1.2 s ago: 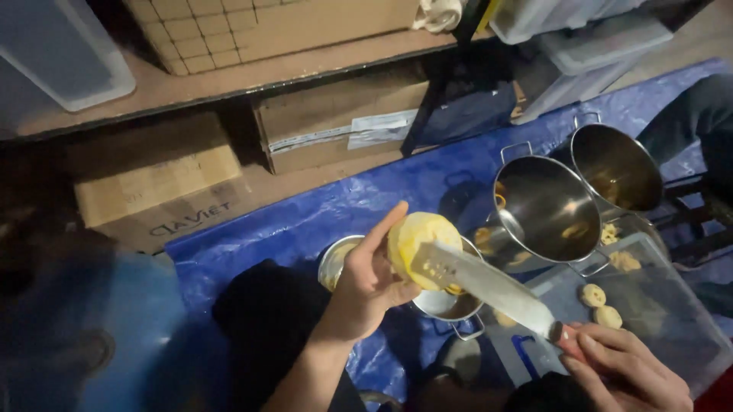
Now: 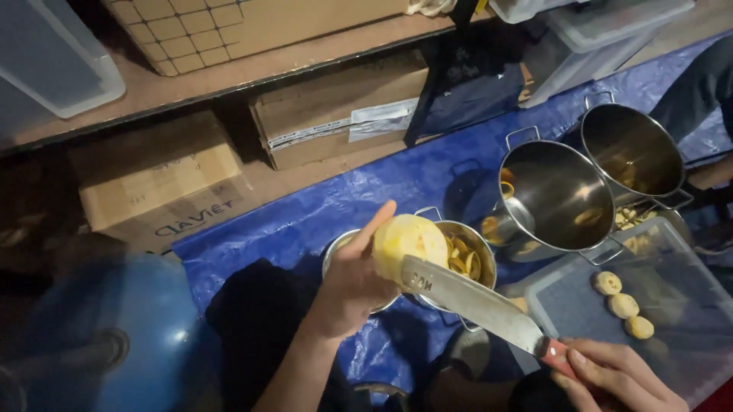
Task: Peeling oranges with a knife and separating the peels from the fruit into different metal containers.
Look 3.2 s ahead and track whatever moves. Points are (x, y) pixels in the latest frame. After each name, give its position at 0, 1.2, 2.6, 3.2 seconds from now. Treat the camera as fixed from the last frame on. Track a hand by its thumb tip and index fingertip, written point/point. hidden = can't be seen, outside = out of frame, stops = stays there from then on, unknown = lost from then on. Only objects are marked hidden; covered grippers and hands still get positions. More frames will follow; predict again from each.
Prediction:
peeled orange: (410, 248) (424, 266) (447, 231) (580, 315)
large knife with red handle: (495, 312) (482, 298) (537, 299) outside
left hand: (398, 289)/(391, 208) (407, 304)/(409, 223) (448, 272)/(427, 205) (566, 326)/(584, 298)
right hand: (551, 375)/(555, 346) (533, 353)/(541, 339) (567, 370)/(546, 356) outside

